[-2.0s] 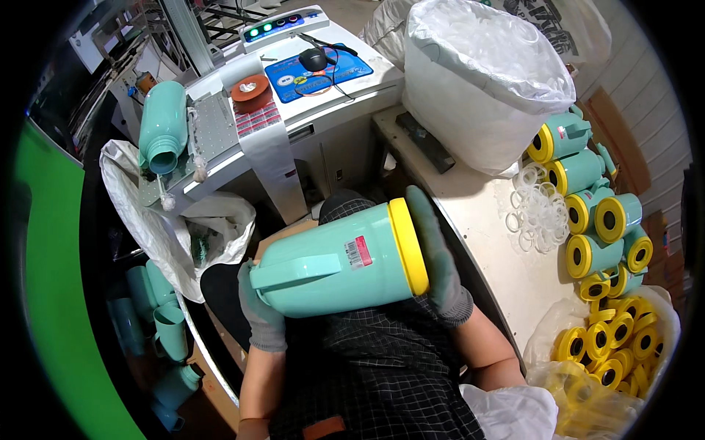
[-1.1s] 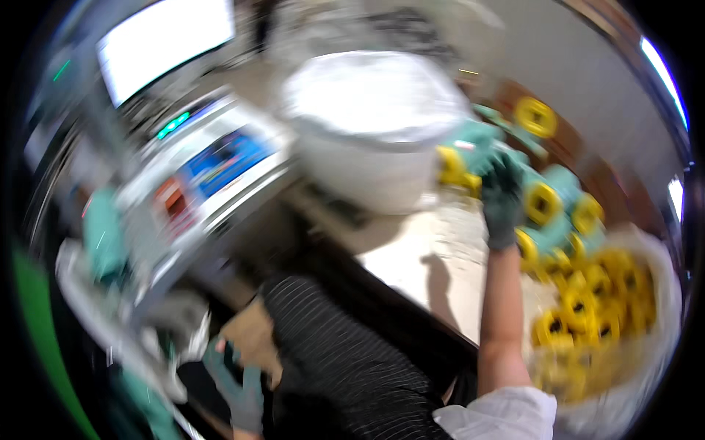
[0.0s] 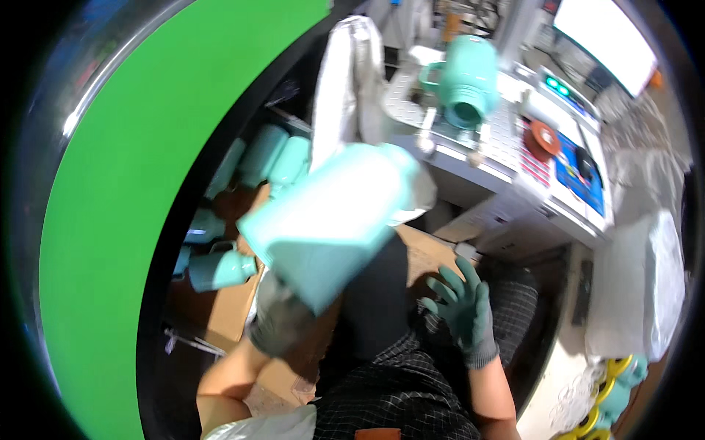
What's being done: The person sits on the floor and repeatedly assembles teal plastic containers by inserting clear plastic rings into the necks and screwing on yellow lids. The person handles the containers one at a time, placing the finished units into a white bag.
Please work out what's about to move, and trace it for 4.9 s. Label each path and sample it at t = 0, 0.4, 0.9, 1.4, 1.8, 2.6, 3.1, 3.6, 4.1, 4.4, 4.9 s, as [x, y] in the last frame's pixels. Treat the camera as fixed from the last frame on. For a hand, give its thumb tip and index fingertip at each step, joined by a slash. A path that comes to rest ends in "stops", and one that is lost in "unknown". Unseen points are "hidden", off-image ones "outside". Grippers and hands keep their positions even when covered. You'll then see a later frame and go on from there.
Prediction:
teal plastic container: [328, 222] [467, 350] [446, 340] [449, 355] [460, 342] [480, 341] [470, 342] [457, 348] [470, 342] stops
clear plastic ring: hidden hidden hidden hidden hidden [508, 326] [493, 326] hidden hidden hidden hidden
strip of red barcode labels: [518, 198] [518, 198] [518, 198] [518, 198] [518, 198] [518, 198] [518, 198] [518, 198] [515, 196] [525, 216] [532, 208]
red barcode sticker: hidden [506, 222] [506, 222] [506, 222] [506, 222] [506, 222] [506, 222] [506, 222] [506, 222] [512, 267] [522, 262]
small teal plastic scrap: hidden [475, 363] [467, 292] [448, 207] hidden hidden hidden hidden hidden hidden hidden
left hand: [328, 287]/[327, 263] [434, 374]/[457, 324] [470, 396]/[509, 362] [444, 400]/[478, 363] [447, 360]/[490, 324] [475, 364]/[495, 344] [485, 341]/[491, 330] [481, 326]/[485, 321] [502, 236]/[489, 208] [501, 261]/[504, 244] [518, 266]/[524, 257]
right hand: [488, 287]/[460, 269] [466, 389]/[490, 336] [474, 393]/[480, 385] [477, 254]/[508, 225] [533, 358]/[532, 359] [488, 359]/[503, 345] [460, 361]/[479, 349] [468, 358]/[479, 349] [512, 359]/[526, 340] [528, 284]/[540, 260] [520, 273]/[516, 260]

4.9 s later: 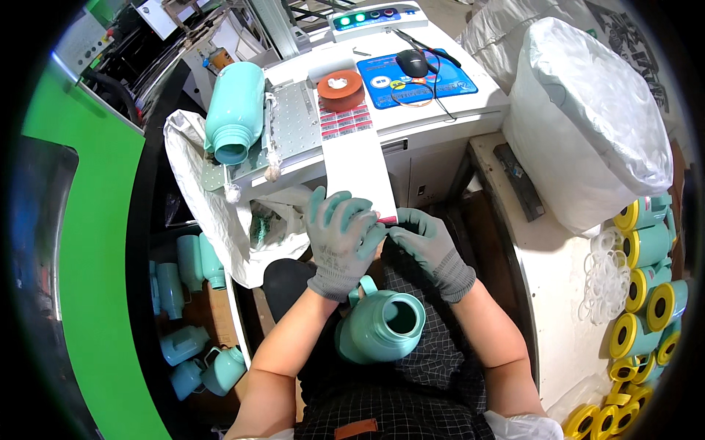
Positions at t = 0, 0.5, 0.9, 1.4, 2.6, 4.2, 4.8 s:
teal plastic container: [236, 110] [236, 110] [236, 110] [236, 110] [308, 348] [325, 298] [372, 312]
teal plastic container: [380, 326] [381, 333] [364, 314] [358, 320] [221, 116] [239, 110] [239, 110]
yellow screw lid: hidden hidden hidden hidden hidden [464, 287] [443, 304]
red barcode sticker: [386, 220] [350, 274] [322, 315] [322, 315] hidden hidden hidden
left hand: [379, 229]/[373, 219] [420, 359]/[418, 347] [318, 323]/[320, 317] [314, 321]/[309, 328] [318, 341]/[290, 309] [250, 288]/[257, 271] [333, 310]/[328, 294]
right hand: [390, 232]/[385, 220] [469, 323]/[445, 326] [424, 364]/[435, 317] [408, 374]/[431, 318] [237, 162]/[222, 125] [471, 296]/[475, 280] [430, 341]/[450, 299]

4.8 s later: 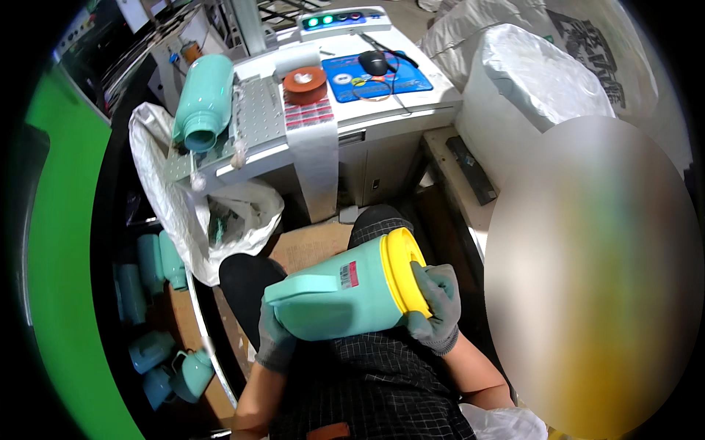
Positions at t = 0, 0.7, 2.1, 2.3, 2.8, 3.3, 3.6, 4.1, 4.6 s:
teal plastic container: [336, 295] [375, 323] hidden hidden hidden hidden hidden hidden hidden
teal plastic container: [173, 261] [173, 261] [173, 261] [173, 261] [173, 261] [173, 261] [173, 261] [173, 249] [163, 289]
yellow screw lid: [405, 275] [435, 270] hidden hidden hidden hidden hidden hidden hidden
strip of red barcode labels: [314, 148] [314, 148] [320, 150] [324, 145] [344, 177] [318, 166] stops
left hand: [296, 301]/[290, 285] [281, 304]/[298, 292] [319, 174]/[314, 173] [333, 178]/[325, 186] [355, 258]/[351, 261] [305, 223]/[275, 208] [187, 279]/[178, 282] [177, 263]/[181, 265] [180, 331]/[164, 333]
right hand: [398, 313]/[411, 270] [461, 272]/[434, 280] [307, 102]/[310, 79] [308, 103]/[314, 83] [311, 105]/[313, 84] [337, 192]/[333, 188] [362, 238]/[360, 237] [346, 278]/[341, 275] [360, 305]/[351, 296]

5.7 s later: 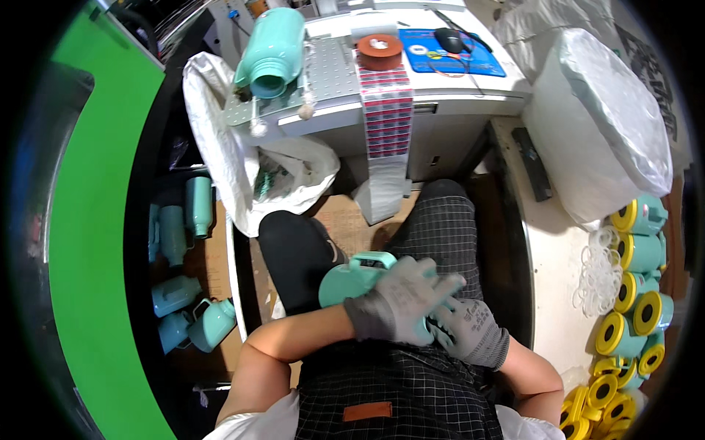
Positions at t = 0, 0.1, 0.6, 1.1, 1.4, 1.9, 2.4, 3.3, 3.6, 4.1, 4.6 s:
teal plastic container: [361, 286] [357, 286] [326, 306] [412, 288] [435, 290] [403, 279] [388, 282] [388, 301] [415, 299] [409, 263] [381, 268]
clear plastic ring: hidden hidden hidden hidden [581, 253] [411, 283] [397, 277] hidden hidden hidden hidden
left hand: [428, 331]/[458, 275] [429, 336]/[459, 283] [385, 355]/[407, 300] [386, 300]/[406, 254] [405, 301]/[428, 247] [408, 316]/[409, 295] [396, 316]/[394, 290] [382, 277]/[384, 267] [417, 289]/[422, 243] [375, 110]/[362, 88] [366, 100]/[360, 94]
right hand: [439, 332]/[430, 314] [438, 336]/[432, 322] [353, 216]/[368, 160] [553, 261]/[557, 259] [577, 252]/[579, 253] [433, 280]/[436, 255] [400, 329]/[399, 296] [383, 327]/[394, 313] [427, 328]/[451, 313] [450, 329]/[468, 274] [419, 334]/[435, 282]

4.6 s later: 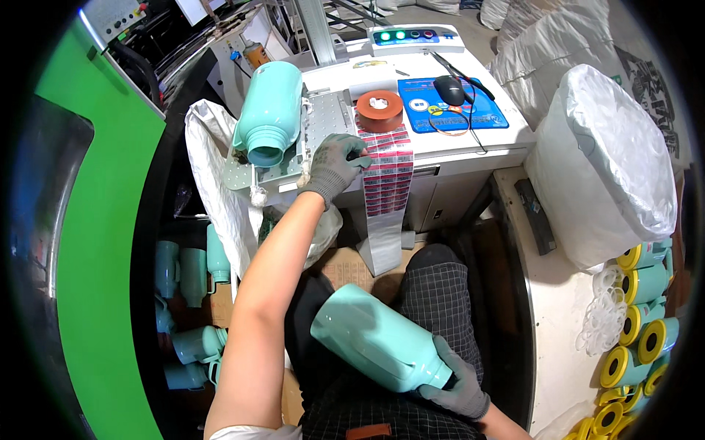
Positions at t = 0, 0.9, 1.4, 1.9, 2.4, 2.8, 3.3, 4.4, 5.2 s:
teal plastic container: [270, 111] [270, 111] [258, 111] [324, 376] [328, 359] [327, 355] [347, 333] [383, 326] [395, 344]
teal plastic container: [380, 339] [363, 336] [435, 225] [273, 112] [287, 94] [273, 109] stops
yellow screw lid: hidden hidden hidden hidden hidden hidden [584, 429] [460, 315] [485, 330]
red barcode sticker: hidden hidden [418, 175] hidden hidden hidden [364, 376] [396, 304] [453, 352]
red barcode sticker: [363, 153] [330, 326] hidden hidden hidden hidden hidden hidden hidden
left hand: [366, 162]/[360, 154] [324, 330]/[317, 336] [273, 172]/[281, 147] [335, 370]/[306, 325] [335, 352]/[321, 309] [291, 340]/[291, 299] [328, 299]/[328, 264] [323, 318]/[334, 302] [301, 333]/[304, 318]
right hand: [417, 394]/[434, 345] [402, 387]/[422, 339] [481, 293]/[514, 241] [295, 161]/[280, 114] [286, 143]/[270, 120] [407, 275]/[425, 244] [579, 428]/[591, 422] [450, 344]/[471, 307] [515, 333]/[487, 306]

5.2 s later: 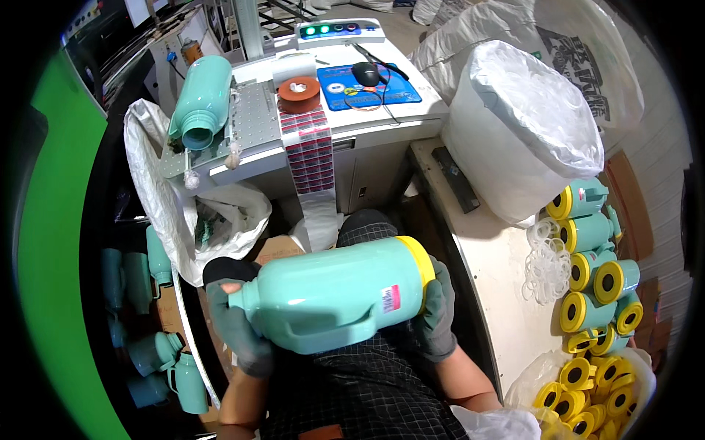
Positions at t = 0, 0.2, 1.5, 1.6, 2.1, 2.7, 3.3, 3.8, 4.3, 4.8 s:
teal plastic container: [331, 297] [328, 301] [619, 231] [646, 211] hidden hidden hidden hidden hidden hidden
teal plastic container: [189, 383] [189, 383] hidden hidden [179, 385] [180, 345] [317, 320] [303, 322] [290, 334] [339, 320]
yellow screw lid: [419, 275] [417, 291] [586, 260] [637, 226] hidden hidden hidden hidden hidden hidden
red barcode sticker: [390, 298] [374, 312] hidden hidden hidden hidden hidden hidden hidden hidden
left hand: [240, 300]/[242, 286] [238, 294]/[243, 279] [390, 325]/[397, 273] [370, 318]/[373, 268] [189, 357]/[179, 366] [176, 376]/[176, 369] [381, 348]/[377, 287] [336, 355]/[327, 300] [311, 364]/[299, 313] [351, 335]/[364, 294]
right hand: [449, 271]/[416, 255] [508, 243]/[451, 213] [601, 279]/[597, 262] [625, 260]/[621, 244] [343, 311]/[325, 302] [290, 310]/[279, 294] [384, 338]/[382, 327] [424, 308]/[432, 299] [338, 270]/[343, 247] [528, 232]/[547, 229]

